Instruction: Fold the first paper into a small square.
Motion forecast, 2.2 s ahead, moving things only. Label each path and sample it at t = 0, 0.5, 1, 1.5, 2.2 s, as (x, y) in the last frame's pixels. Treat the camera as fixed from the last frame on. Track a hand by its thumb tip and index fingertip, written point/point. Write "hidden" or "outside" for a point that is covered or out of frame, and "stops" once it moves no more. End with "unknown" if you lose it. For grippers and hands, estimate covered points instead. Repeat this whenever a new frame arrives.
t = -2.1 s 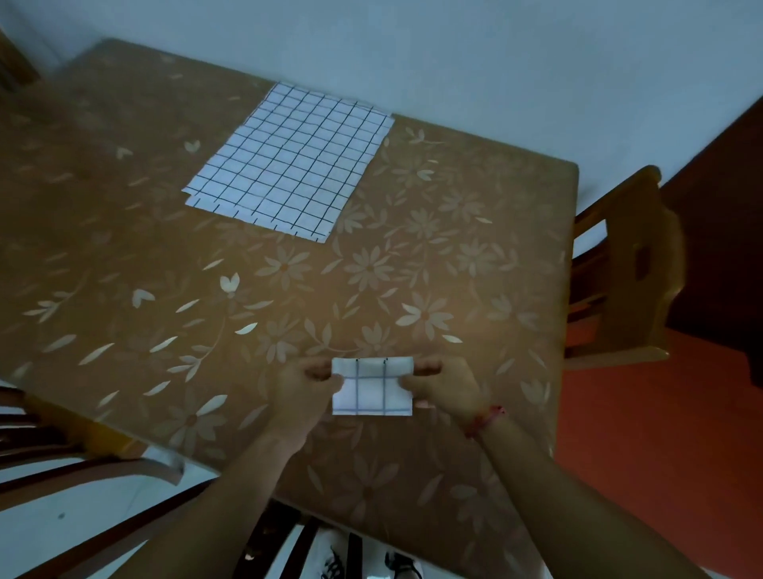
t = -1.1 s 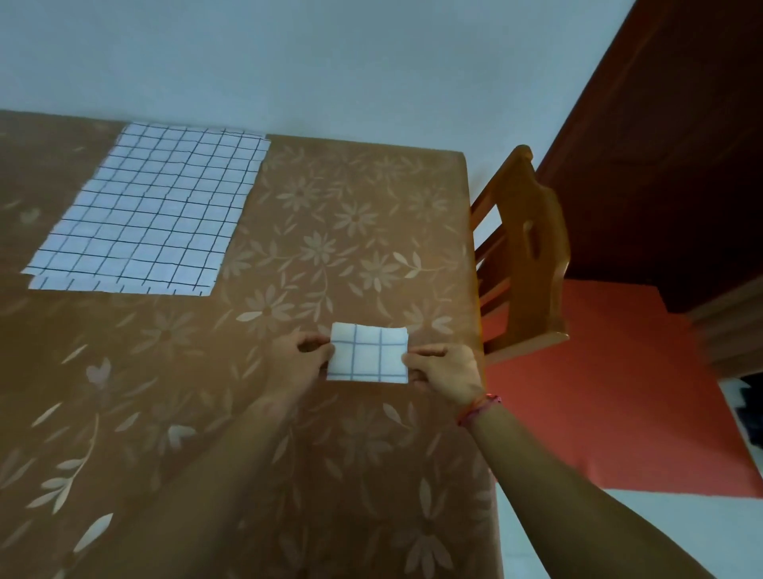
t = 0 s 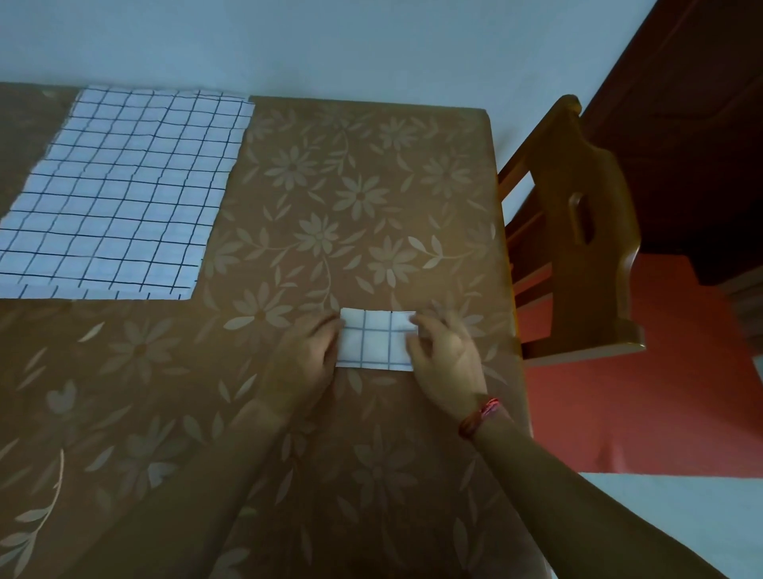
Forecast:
left hand: (336, 333)/(339, 322) (351, 352)/(352, 318) (323, 314)/(321, 295) (320, 337)/(335, 337) (315, 337)/(330, 333)
right hand: (414, 335)/(412, 323) (367, 349)/(374, 312) (403, 330)/(412, 298) (421, 332)/(416, 346) (424, 334)/(410, 337)

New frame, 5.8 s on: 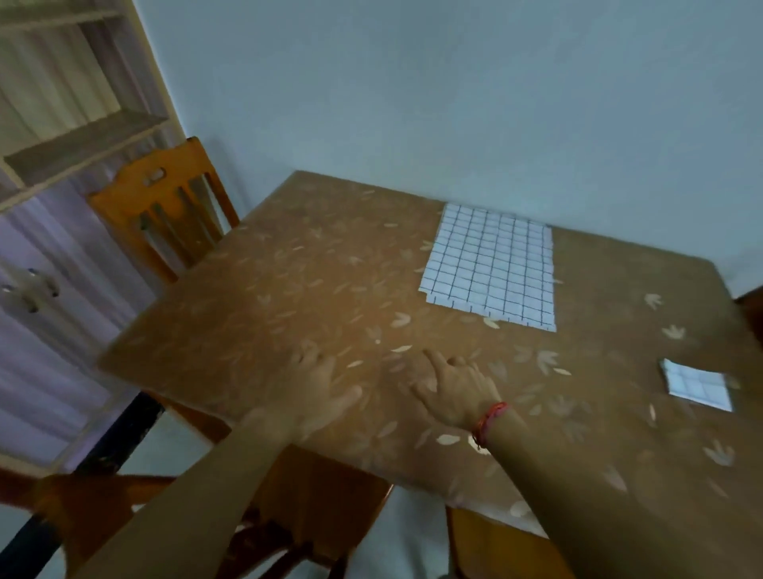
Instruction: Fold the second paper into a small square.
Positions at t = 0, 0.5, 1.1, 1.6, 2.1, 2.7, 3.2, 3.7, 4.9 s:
white grid paper sheet: (494, 261) (494, 261) (494, 261) (494, 261) (491, 264) (480, 271) (478, 308) (456, 364) (441, 391)

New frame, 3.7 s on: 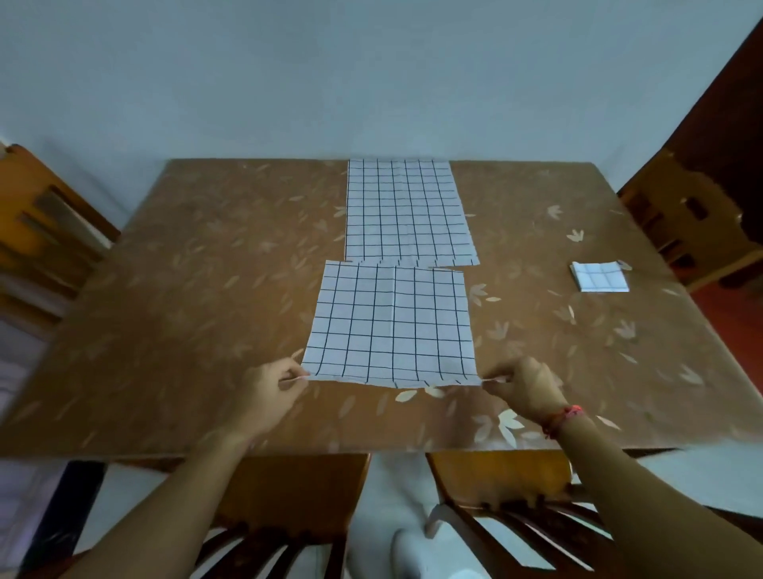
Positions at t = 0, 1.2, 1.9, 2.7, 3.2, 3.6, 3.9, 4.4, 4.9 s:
white grid paper sheet: (392, 326) (387, 351) stops
left hand: (305, 381)/(308, 382) (310, 308)/(312, 311) (319, 299)/(317, 294) (379, 415)/(376, 391) (376, 427)/(370, 403) (339, 424)/(325, 393) (323, 426)/(311, 395) stops
right hand: (487, 381)/(484, 377) (461, 316)/(461, 317) (454, 306)/(456, 304) (397, 417)/(393, 389) (384, 431)/(389, 403) (407, 428)/(414, 397) (445, 419)/(455, 390) (458, 393)/(466, 379) (463, 357)/(469, 373)

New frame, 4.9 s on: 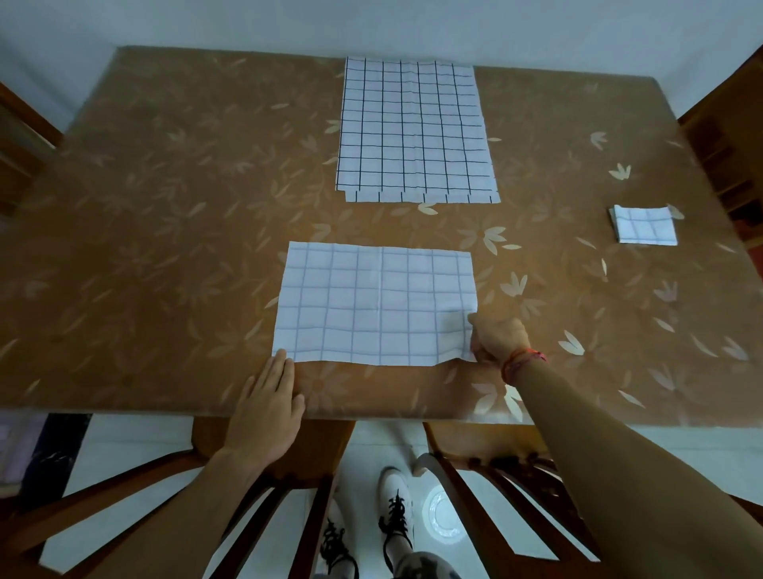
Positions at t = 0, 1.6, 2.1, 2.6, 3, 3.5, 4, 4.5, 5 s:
white grid paper sheet: (378, 304) (391, 348) (371, 348) (373, 336) stops
left hand: (302, 386)/(290, 350) (351, 396)/(371, 384) (291, 409)/(311, 390) (301, 353)/(298, 368) (312, 347)/(305, 328) (308, 343)/(303, 316) (331, 358)/(333, 341) (357, 412)/(356, 373) (347, 417)/(344, 375)

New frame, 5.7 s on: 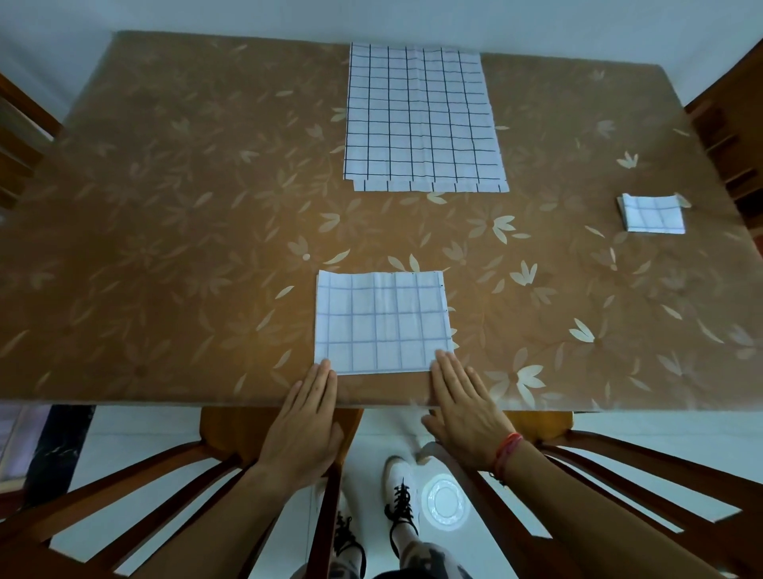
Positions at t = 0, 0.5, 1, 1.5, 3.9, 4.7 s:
white grid paper sheet: (383, 322) (383, 322) (383, 322) (384, 322) (386, 341) (385, 329)
left hand: (334, 420)/(329, 375) (355, 388)/(351, 361) (359, 375)/(358, 348) (353, 375)/(355, 347) (331, 368)/(337, 353) (334, 338)/(328, 326)
right hand: (425, 413)/(440, 367) (431, 384)/(440, 352) (462, 327)/(450, 334) (443, 301)/(448, 326) (443, 376)/(439, 372) (436, 333)/(440, 324)

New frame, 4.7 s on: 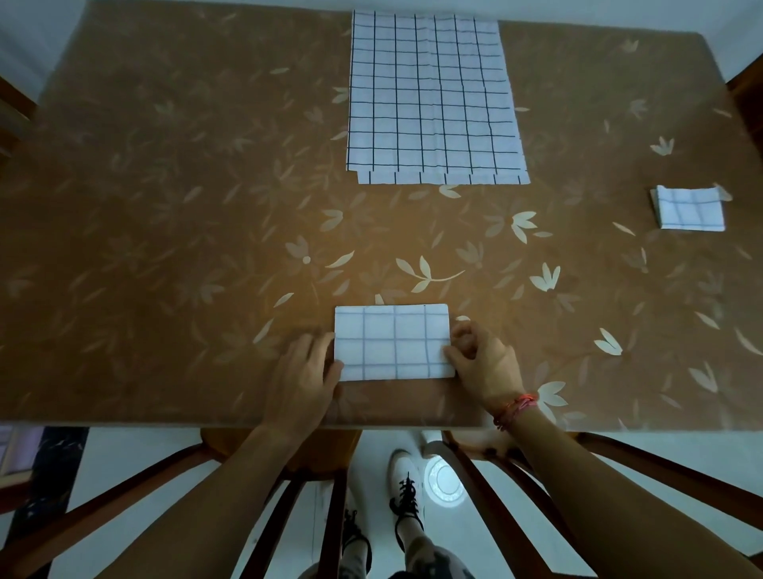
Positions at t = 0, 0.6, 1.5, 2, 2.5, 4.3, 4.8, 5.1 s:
white grid paper sheet: (393, 341) (396, 341) (396, 341) (396, 341) (396, 341) (394, 369) (394, 356) (392, 354)
left hand: (338, 355)/(331, 339) (356, 345)/(349, 317) (357, 350)/(344, 313) (356, 351)/(344, 312) (357, 352)/(346, 312) (365, 391)/(365, 383) (359, 366)/(355, 359) (362, 371)/(362, 347)
right hand: (449, 347)/(454, 337) (365, 349)/(367, 316) (414, 356)/(432, 310) (424, 313)/(416, 276) (406, 323)/(401, 295) (446, 394)/(434, 381) (424, 362)/(426, 346) (423, 358)/(421, 329)

